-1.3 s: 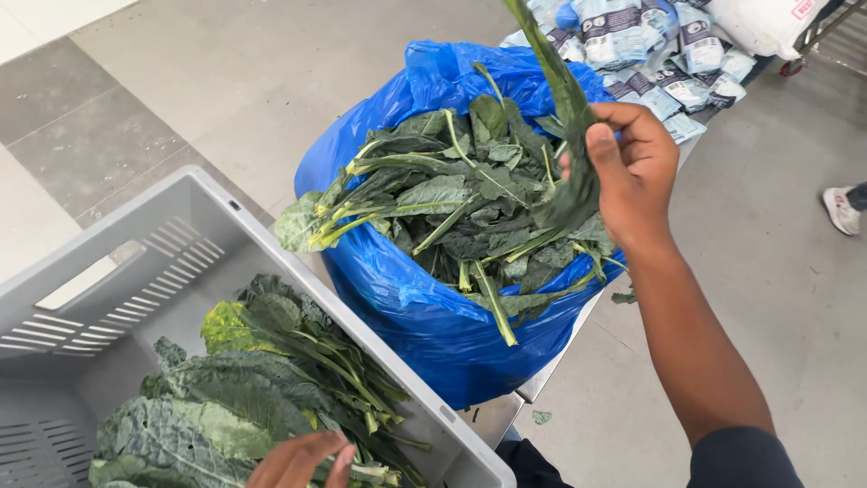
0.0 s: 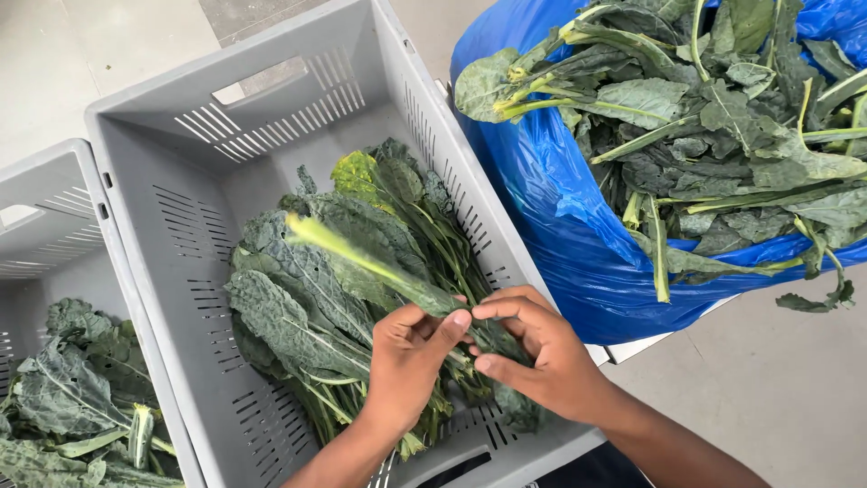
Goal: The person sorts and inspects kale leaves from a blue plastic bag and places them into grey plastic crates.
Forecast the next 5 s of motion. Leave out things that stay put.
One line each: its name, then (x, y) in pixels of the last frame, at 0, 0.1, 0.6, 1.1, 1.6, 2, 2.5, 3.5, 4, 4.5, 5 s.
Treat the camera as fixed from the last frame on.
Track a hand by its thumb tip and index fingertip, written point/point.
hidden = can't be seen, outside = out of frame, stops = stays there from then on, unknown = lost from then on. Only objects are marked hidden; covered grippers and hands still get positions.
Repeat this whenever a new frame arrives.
large long kale leaf: (423, 293) (422, 292) (450, 275) (452, 281) (428, 276) (493, 290) (482, 260) (438, 247) stops
small narrow kale leaf: hidden hidden hidden hidden hidden hidden hidden (723, 117) (643, 184) (478, 320) (468, 301)
left hand: (463, 321)/(467, 308) (461, 319)/(466, 309) (450, 307)/(462, 307) (437, 310)/(439, 298) (408, 285)/(394, 239) (425, 301)/(423, 263) (462, 344)/(452, 317) (436, 336)/(423, 280) (443, 319)/(426, 287) (494, 381)/(496, 353) (468, 345)/(467, 288)
right hand: (483, 360)/(476, 317) (485, 354)/(481, 321) (522, 313)/(523, 310) (500, 340)/(493, 301) (503, 354)/(473, 328) (515, 319)/(513, 275) (492, 197)/(489, 141) (738, 130)/(750, 115) (735, 183)/(735, 183) (498, 331)/(507, 341) (502, 279)/(507, 243)

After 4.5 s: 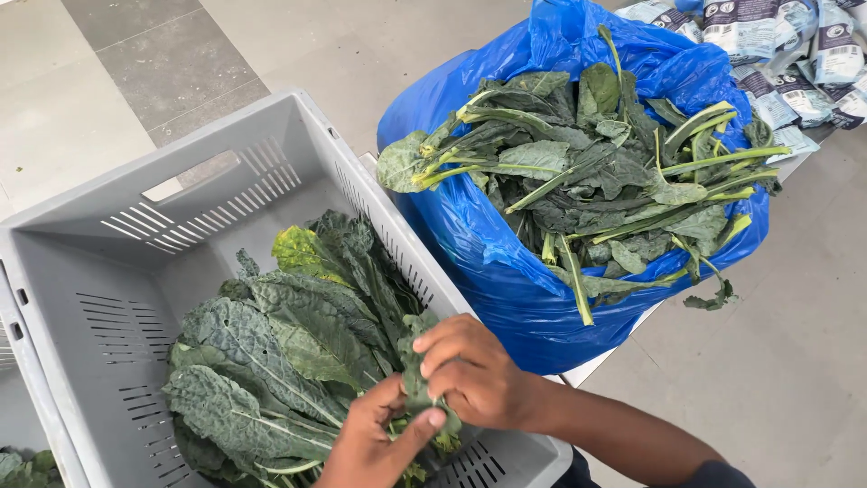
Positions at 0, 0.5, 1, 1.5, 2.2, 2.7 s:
small narrow kale leaf: (423, 373) (411, 355) (437, 354) (355, 373) outside outside
left hand: (440, 432)/(440, 403) (411, 400)/(404, 344) (435, 397)/(436, 388) (360, 385)/(354, 335) outside outside
right hand: (435, 382)/(441, 391) (434, 331)/(434, 295) (453, 301)/(474, 269) (452, 299)/(458, 273) (473, 252)/(482, 252) (479, 258)/(484, 254)

